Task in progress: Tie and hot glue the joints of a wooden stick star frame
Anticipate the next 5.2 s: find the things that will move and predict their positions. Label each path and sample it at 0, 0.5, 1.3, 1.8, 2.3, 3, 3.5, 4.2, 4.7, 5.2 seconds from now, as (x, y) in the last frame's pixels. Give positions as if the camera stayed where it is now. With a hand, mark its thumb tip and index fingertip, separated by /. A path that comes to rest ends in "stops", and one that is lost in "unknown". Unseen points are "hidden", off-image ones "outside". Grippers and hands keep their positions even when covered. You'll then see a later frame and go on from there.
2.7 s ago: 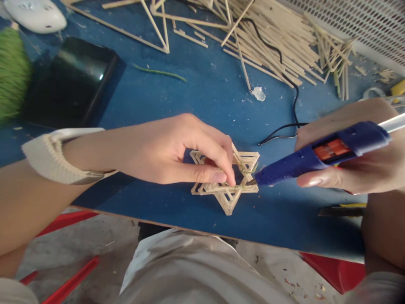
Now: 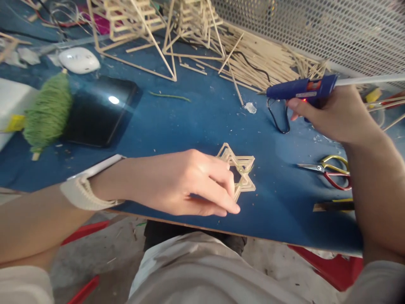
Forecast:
blue hot glue gun: (304, 90) (297, 96) (294, 104) (288, 110) stops
wooden stick star frame: (232, 174) (232, 174) (228, 175) (232, 166) (229, 161) (225, 159) (229, 161) (229, 169) stops
short piece of green string: (170, 95) (170, 95) (170, 95) (170, 95) (170, 95) (180, 100) (199, 100) (224, 133) (226, 144) (225, 144)
yellow and black utility knife: (335, 205) (335, 205) (335, 205) (335, 205) (340, 213) (368, 206) stops
left hand: (224, 211)/(243, 227) (214, 212)/(230, 220) (214, 181)/(235, 159) (228, 177)/(229, 148) (234, 171)/(228, 131) (173, 97)/(178, 101) (190, 98)/(195, 101) (218, 144)/(229, 145) (224, 149)/(223, 147) (222, 147)/(219, 147)
right hand: (287, 102)/(291, 106) (286, 108)/(283, 108) (283, 116)/(284, 119) (286, 120)/(287, 107) (324, 199)/(345, 184) (253, 180)/(270, 149) (241, 177)/(249, 119) (245, 181)/(247, 127) (247, 181)/(246, 129) (245, 181)/(245, 131)

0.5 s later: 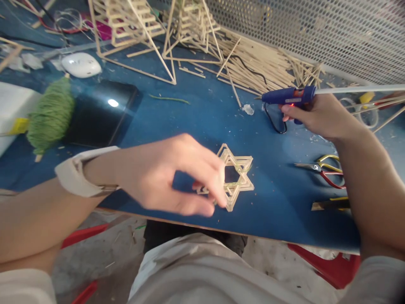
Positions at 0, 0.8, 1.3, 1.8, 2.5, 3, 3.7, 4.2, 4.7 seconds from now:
blue hot glue gun: (291, 97) (289, 106) (284, 111) stops
wooden stick star frame: (229, 175) (227, 174) (230, 166) (228, 161) (223, 159) (227, 161) (227, 169) stops
short piece of green string: (169, 98) (169, 98) (169, 98) (169, 98) (179, 102) (198, 102) (222, 133) (225, 144) (223, 144)
yellow and black utility knife: (333, 203) (333, 203) (333, 203) (337, 211) (362, 203) stops
left hand: (213, 209)/(229, 216) (213, 181)/(233, 159) (227, 176)/(227, 149) (233, 170)/(226, 132) (172, 99)/(177, 103) (189, 100)/(194, 103) (217, 144)/(227, 145) (222, 149)/(222, 147) (221, 147)/(218, 148)
right hand: (282, 109)/(279, 109) (279, 116)/(280, 119) (282, 120)/(283, 108) (322, 198)/(341, 182) (251, 179)/(267, 149) (239, 177)/(246, 120) (244, 180)/(244, 127) (245, 180)/(243, 130) (244, 181)/(243, 131)

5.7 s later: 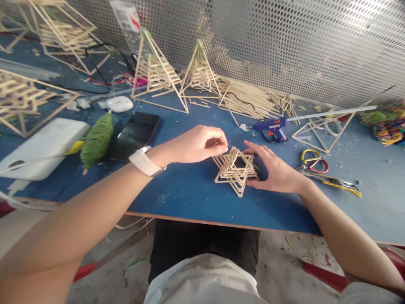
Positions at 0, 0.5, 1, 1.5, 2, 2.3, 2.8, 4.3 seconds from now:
short piece of green string: (232, 152) (247, 170) (254, 165) (257, 167) (257, 169) (257, 170) (256, 166) (244, 162)
left hand: (227, 149)/(225, 150) (240, 180)/(245, 169) (244, 164)/(246, 156) (249, 175)/(251, 160) (244, 161)/(246, 151) (233, 169)/(235, 168) (236, 168)/(237, 169) (232, 156)/(236, 160)
right hand: (247, 184)/(244, 141) (245, 189)/(251, 160) (251, 174)/(252, 165) (256, 170)/(260, 162) (276, 164)/(276, 147) (260, 174)/(263, 145) (255, 174)/(266, 164) (246, 169)/(242, 164)

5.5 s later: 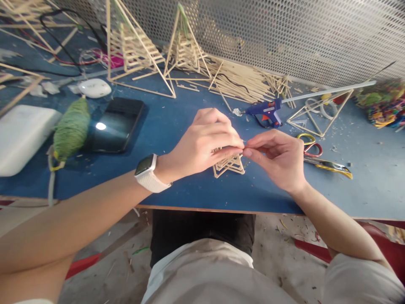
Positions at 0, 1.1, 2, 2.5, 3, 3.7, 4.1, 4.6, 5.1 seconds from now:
short piece of green string: (244, 147) (242, 146) (240, 145) (240, 145) (241, 144) (241, 138) (243, 137) (236, 139) (249, 141)
left hand: (242, 150)/(240, 149) (241, 142)/(228, 154) (236, 134)/(227, 145) (236, 132)/(226, 143) (236, 127)/(224, 141) (231, 122)/(223, 140) (231, 123)/(223, 140) (233, 125)/(226, 141) (230, 130)/(233, 134)
right hand: (240, 156)/(247, 145) (245, 149)/(243, 150) (236, 156)/(238, 156) (239, 158)/(250, 155) (239, 163)/(246, 148) (252, 149)/(249, 152) (260, 143)/(256, 156) (253, 149)/(243, 147) (250, 144)/(251, 142)

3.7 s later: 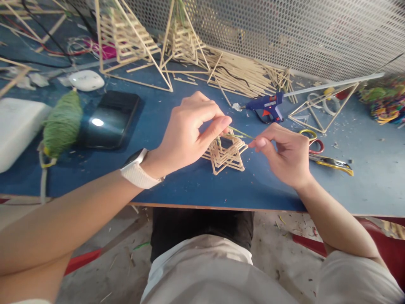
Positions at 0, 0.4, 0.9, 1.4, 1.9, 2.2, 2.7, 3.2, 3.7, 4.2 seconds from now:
short piece of green string: (241, 133) (243, 132) (235, 134) (249, 136) (247, 146) (246, 145) (241, 151) stops
left hand: (230, 116)/(222, 135) (230, 116)/(222, 135) (233, 119)/(225, 137) (230, 125)/(233, 129) (224, 137)/(228, 145) (225, 137)/(228, 145) (226, 139)/(228, 147) (226, 141)/(227, 150) (226, 142)/(225, 152) (226, 140)/(225, 147)
right hand: (253, 145)/(249, 148) (261, 138)/(256, 152) (254, 145)/(243, 143) (251, 139)/(251, 138) (241, 149)/(247, 149) (244, 147)/(246, 148) (239, 156)/(236, 154) stops

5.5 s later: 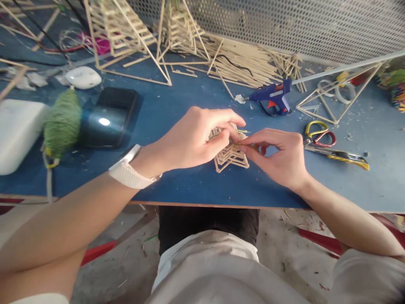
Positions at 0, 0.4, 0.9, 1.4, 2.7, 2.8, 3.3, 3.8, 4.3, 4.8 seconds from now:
wooden stick star frame: (230, 149) (229, 149) (230, 149) (230, 149) (230, 151) (230, 151) (226, 152) (224, 154) (218, 160) (215, 160)
short piece of green string: (241, 143) (239, 142) (238, 144) (238, 144) (243, 142) (242, 142) (237, 147) (236, 146) (232, 153) (234, 142)
left hand: (225, 134)/(245, 128) (216, 135)/(245, 125) (224, 142)/(225, 142) (227, 138)/(225, 144) (241, 140)/(236, 147) (242, 139)/(235, 148) (239, 140)/(234, 150) (235, 139)/(232, 149) (234, 143)/(229, 149) (233, 145)/(230, 143)
right hand: (242, 146)/(238, 146) (242, 147)/(238, 145) (242, 147)/(237, 146) (242, 147)/(237, 146) (245, 147)/(240, 146) (244, 148)/(240, 146) (241, 155)/(235, 159) (241, 152)/(233, 158) (239, 154)/(231, 162) (245, 148)/(228, 151)

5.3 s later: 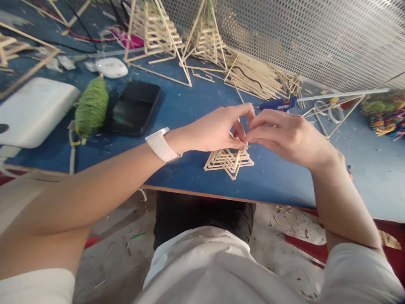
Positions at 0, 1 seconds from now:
left hand: (245, 148)/(250, 134) (248, 149)/(260, 122)
right hand: (254, 139)/(244, 143) (246, 148)/(248, 146)

